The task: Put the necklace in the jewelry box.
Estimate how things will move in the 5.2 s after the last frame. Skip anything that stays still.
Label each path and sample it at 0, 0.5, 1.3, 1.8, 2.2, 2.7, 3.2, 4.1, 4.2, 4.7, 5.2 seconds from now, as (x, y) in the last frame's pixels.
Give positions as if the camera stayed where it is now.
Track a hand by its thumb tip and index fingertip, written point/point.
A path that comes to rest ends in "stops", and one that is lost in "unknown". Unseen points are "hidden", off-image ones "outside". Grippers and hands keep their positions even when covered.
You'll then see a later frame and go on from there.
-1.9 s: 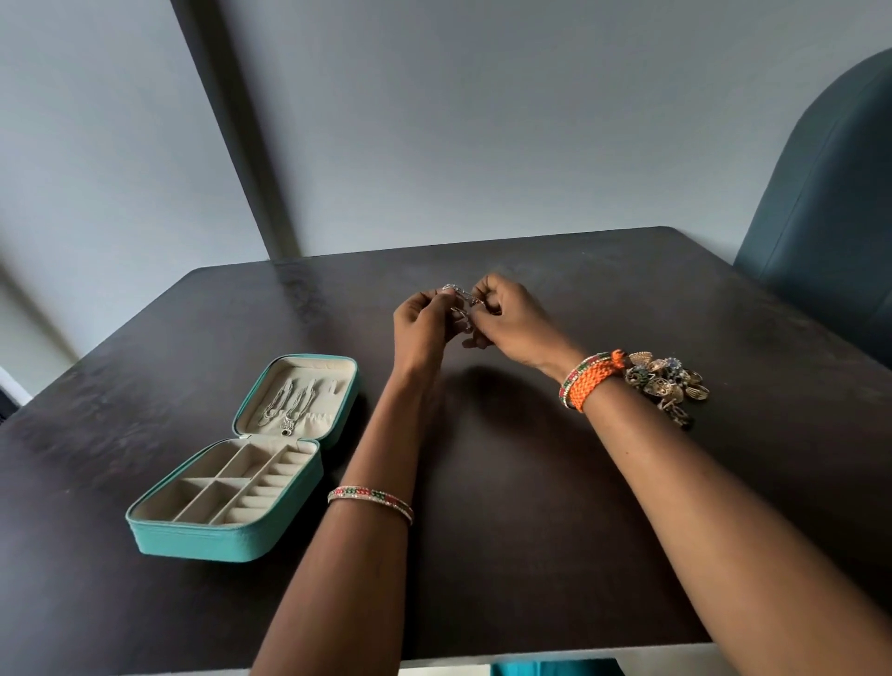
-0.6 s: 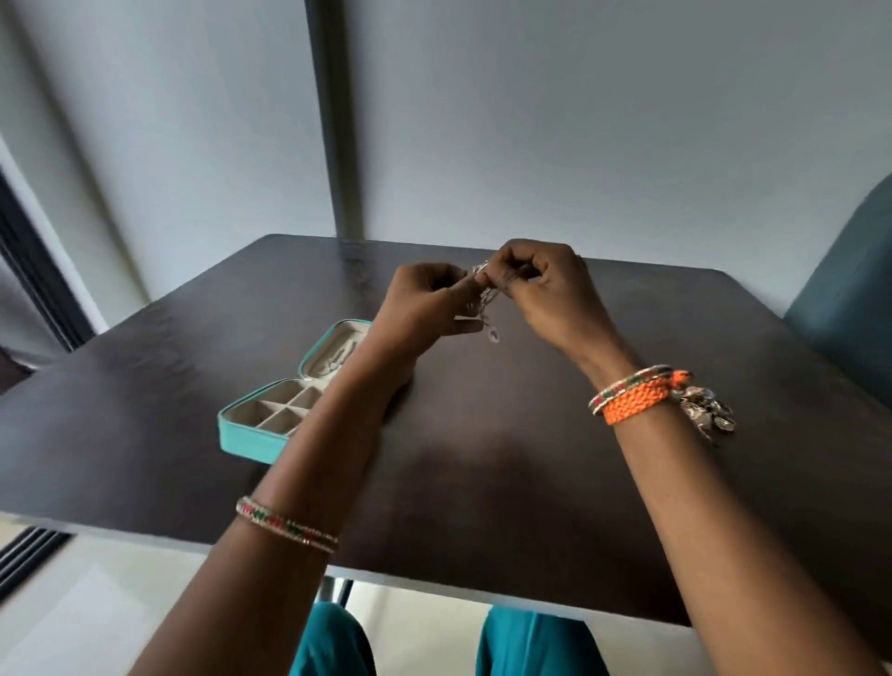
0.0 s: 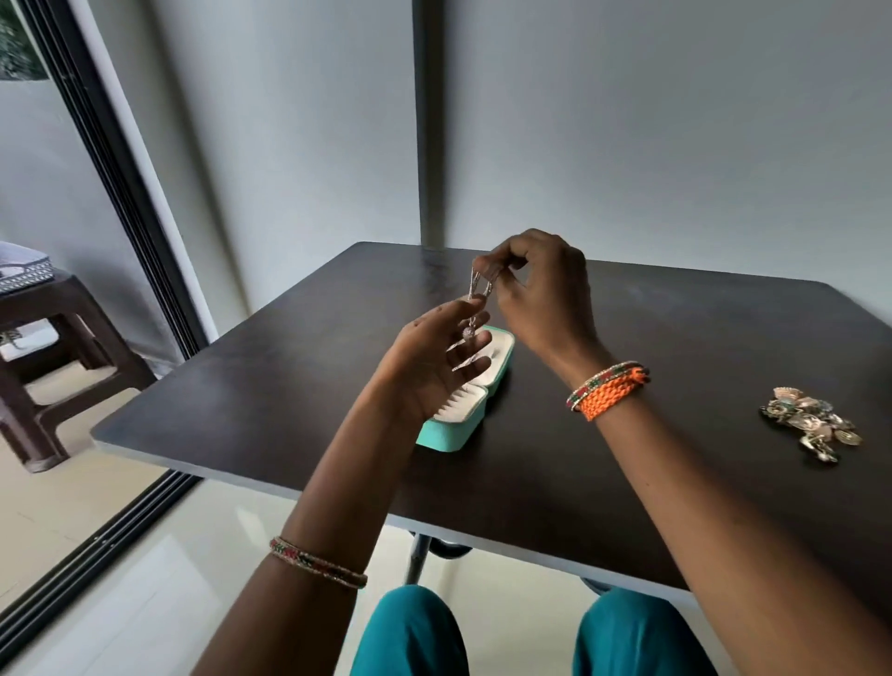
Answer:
silver chain necklace: (475, 295) (468, 310) (468, 342) (475, 347) (482, 342) (486, 344) (492, 347) (493, 332) (489, 322) (477, 330) (478, 331)
teal jewelry box: (466, 394) (466, 394) (441, 389) (449, 393) (455, 391) (462, 391) (465, 390) (468, 382) (468, 375) stops
left hand: (478, 307)/(482, 307) (406, 284)/(405, 307) (412, 316)/(422, 346) (417, 315)/(422, 346) (419, 314)/(428, 342) (426, 318)/(426, 343) (429, 316)/(429, 339) (423, 307)/(425, 323) (412, 302)/(414, 312) (411, 306)/(410, 325) (413, 308)/(411, 326)
right hand: (477, 257)/(483, 270) (456, 284)/(464, 298) (462, 306)/(474, 324) (462, 315)/(469, 319) (477, 320)/(478, 319) (486, 314)/(490, 315) (489, 312)/(529, 283) (490, 307)/(490, 310) (487, 294)/(483, 298) (470, 326)/(469, 327) (470, 326)/(476, 331)

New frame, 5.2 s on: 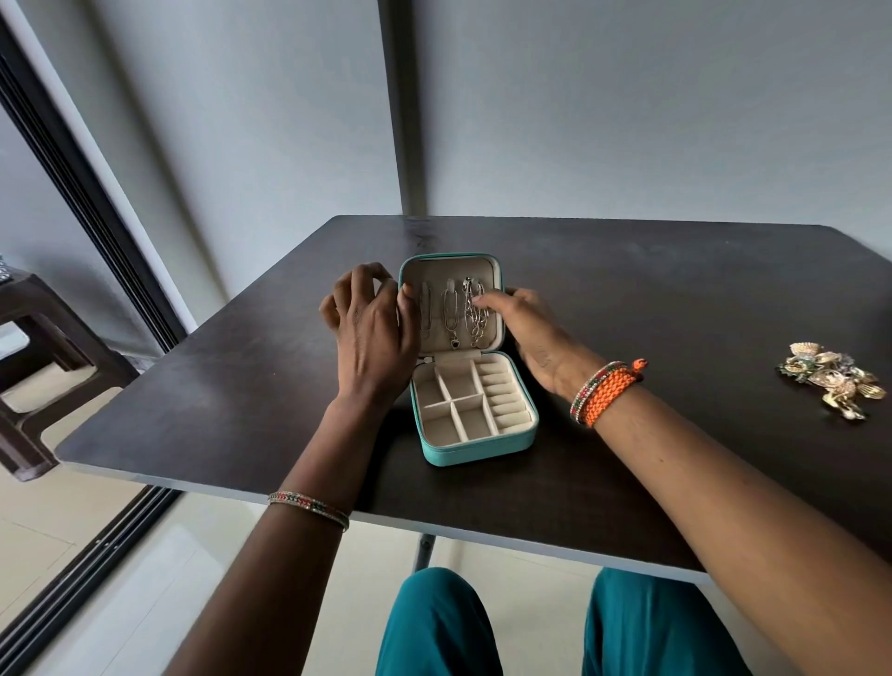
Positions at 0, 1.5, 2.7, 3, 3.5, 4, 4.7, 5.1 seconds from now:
silver chain necklace: (475, 307) (477, 314) (476, 315) (475, 316) (477, 318) (506, 318) stops
teal jewelry box: (466, 361) (467, 365) (464, 364) (464, 365) (465, 366) (486, 354) stops
left hand: (401, 286)/(401, 306) (405, 290)/(402, 313) (404, 293)/(402, 318) (403, 292)/(401, 319) (409, 288)/(403, 330) (442, 330)/(432, 354) (443, 331)/(432, 328) (443, 330)/(432, 322)
right hand: (465, 302)/(472, 307) (471, 310)/(472, 321) (473, 339)/(468, 319) (473, 338)/(473, 327) (482, 343)/(483, 331) (519, 315)/(516, 313) (460, 410)/(454, 360) (461, 412)/(458, 356)

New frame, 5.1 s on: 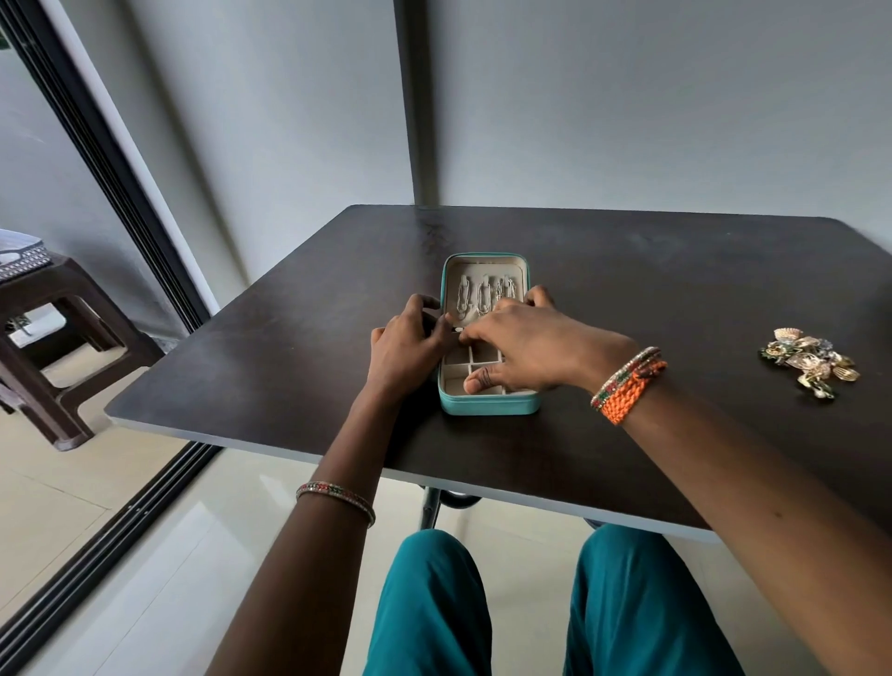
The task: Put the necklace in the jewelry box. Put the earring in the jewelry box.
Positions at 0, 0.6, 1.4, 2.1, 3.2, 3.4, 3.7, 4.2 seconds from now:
left hand: (446, 310)/(437, 304) (447, 311)/(439, 309) (716, 342)/(703, 319) (756, 352)/(748, 334) (767, 332)/(764, 337) (760, 336)/(761, 331) (753, 341)/(755, 325) (753, 350)/(764, 341)
right hand: (459, 383)/(459, 334) (458, 379)/(456, 330) (806, 349)/(782, 350) (819, 334)/(810, 338) (788, 336)/(805, 279) (778, 335)/(805, 285) (839, 324)/(839, 289) (815, 391)/(830, 390)

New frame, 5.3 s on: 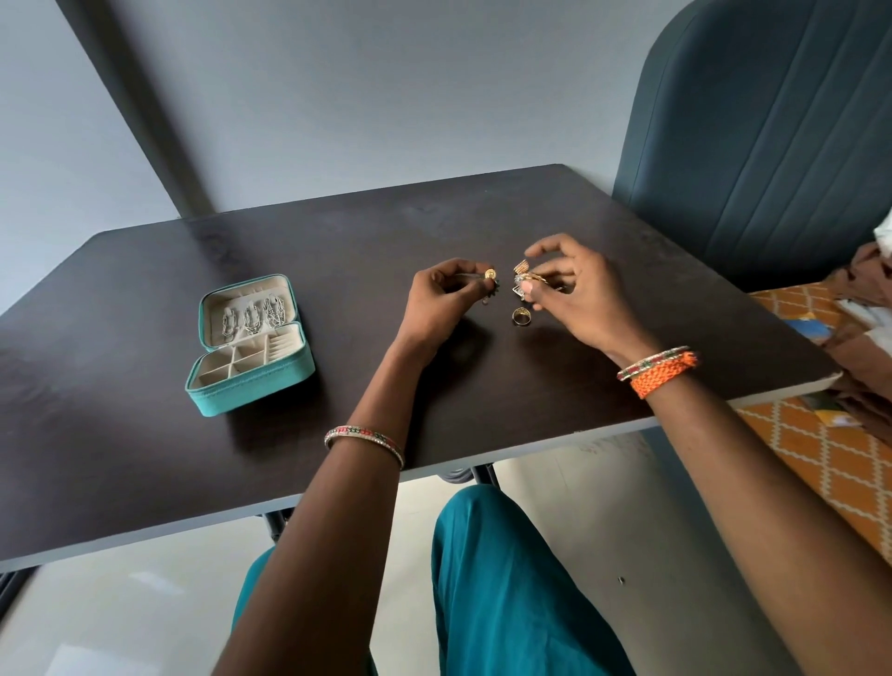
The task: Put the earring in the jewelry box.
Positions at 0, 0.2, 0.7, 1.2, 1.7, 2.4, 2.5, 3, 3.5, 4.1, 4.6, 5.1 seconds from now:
gold dangling earring: (491, 280) (418, 280) (379, 285) (371, 286) (386, 284) (398, 303) (400, 307) (400, 319) (408, 321) stops
gold dangling earring: (531, 280) (476, 279) (404, 289) (395, 292) (407, 291) (414, 311) (416, 320) stops
gold ring: hidden hidden (565, 286) (565, 286) (565, 286) (565, 286) (565, 286) (565, 286) (564, 287) (476, 296) (321, 294) (279, 338)
left hand: (486, 285)/(487, 275) (419, 285)/(419, 276) (382, 290)/(380, 281) (377, 290)/(371, 280) (389, 283)/(388, 280) (396, 301)/(400, 297) (395, 304)/(400, 303) (400, 307)/(398, 294) (427, 305)/(438, 282) (462, 283)/(480, 310) (210, 275)/(241, 282) (214, 368)/(222, 334)
right hand: (519, 286)/(523, 273) (455, 284)/(458, 281) (410, 290)/(405, 286) (398, 296)/(392, 279) (410, 279)/(402, 270) (413, 301)/(410, 296) (413, 307)/(411, 305) (438, 294)/(428, 294) (574, 301)/(567, 295) (488, 299)/(483, 303) (336, 294)/(325, 302) (296, 327)/(291, 334)

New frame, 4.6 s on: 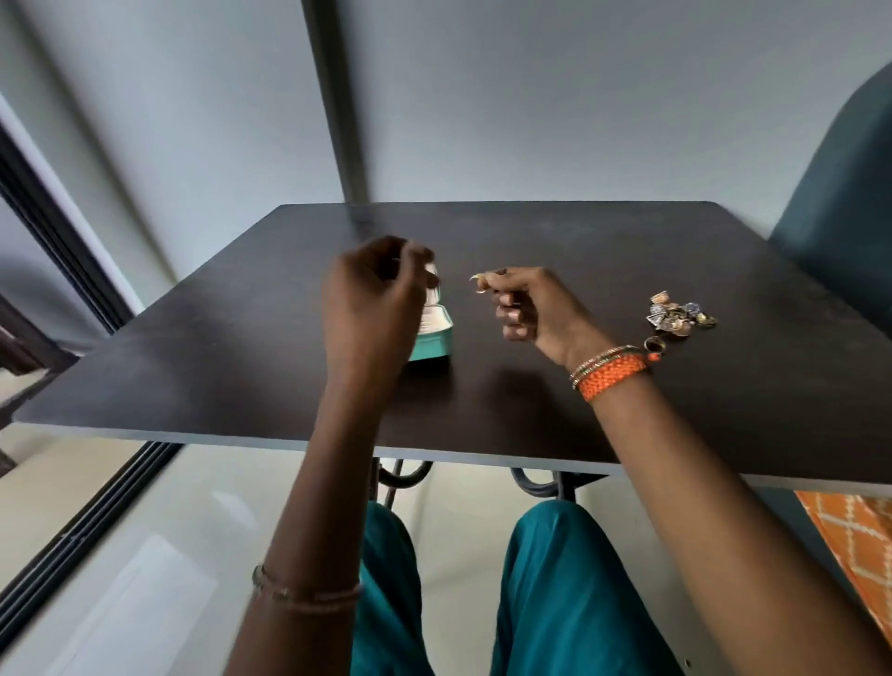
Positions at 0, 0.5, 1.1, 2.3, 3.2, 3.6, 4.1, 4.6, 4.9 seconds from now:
teal jewelry box: (432, 323) (404, 319) stops
gold ring: (478, 282) (429, 313) stops
gold band ring: (655, 346) (655, 346) (655, 346) (655, 346) (651, 343) (619, 321) (502, 310) (428, 307) (426, 320)
left hand: (406, 248)/(425, 258) (365, 328)/(377, 301) (364, 328)/(382, 310) (384, 316)/(389, 314) (569, 336)/(596, 336) (603, 325)/(611, 338) (494, 318)/(518, 328) (375, 335)/(370, 309) (366, 343)/(370, 309)
right hand: (483, 285)/(475, 289) (437, 308)/(432, 313) (431, 309)/(437, 307) (492, 288)/(468, 294) (650, 337)/(655, 338) (620, 318)/(628, 325) (508, 306)/(502, 303) (432, 307)/(435, 301) (427, 322)/(427, 315)

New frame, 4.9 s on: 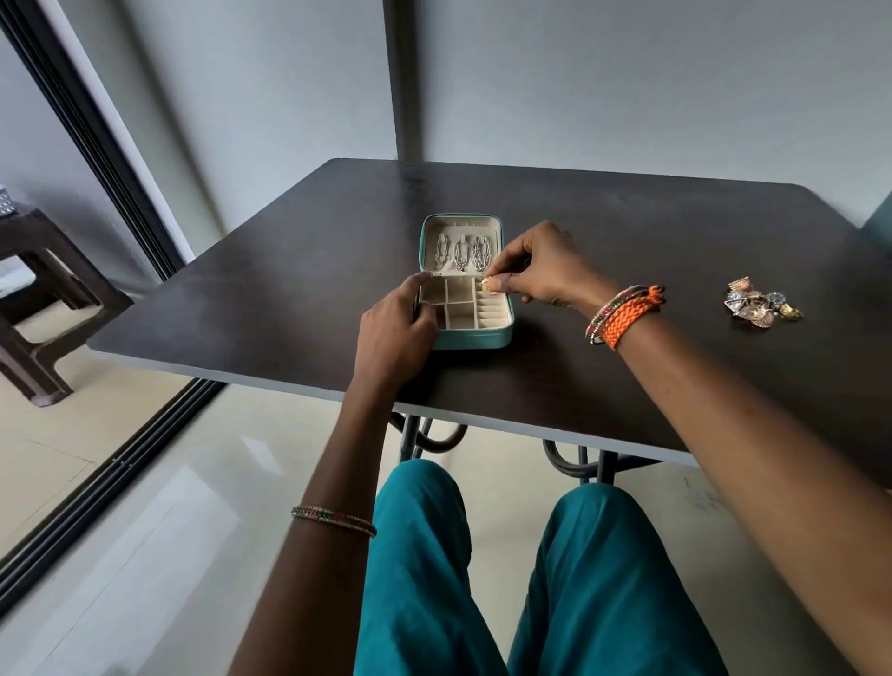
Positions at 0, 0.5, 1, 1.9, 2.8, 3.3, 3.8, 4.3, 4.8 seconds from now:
teal jewelry box: (467, 283) (462, 283) (462, 282) (461, 284) (511, 278) (511, 278) (511, 278) (511, 278) (468, 284)
gold ring with wide face: (790, 312) (790, 312) (790, 312) (790, 312) (781, 310) (774, 311) (723, 262) (539, 254) (496, 288)
left hand: (424, 302)/(430, 268) (422, 301)/(428, 266) (421, 301)/(427, 265) (423, 302)/(426, 271) (645, 278)/(653, 261) (634, 276)/(643, 270) (669, 260)/(672, 230) (494, 272)/(490, 214) (429, 307)/(416, 259)
right hand: (487, 286)/(488, 279) (487, 295)/(482, 272) (524, 279)/(483, 282) (565, 256)/(516, 237) (797, 310)/(782, 304) (780, 307)/(784, 310) (729, 261)/(719, 270) (543, 266)/(532, 266) (509, 284)/(502, 294)

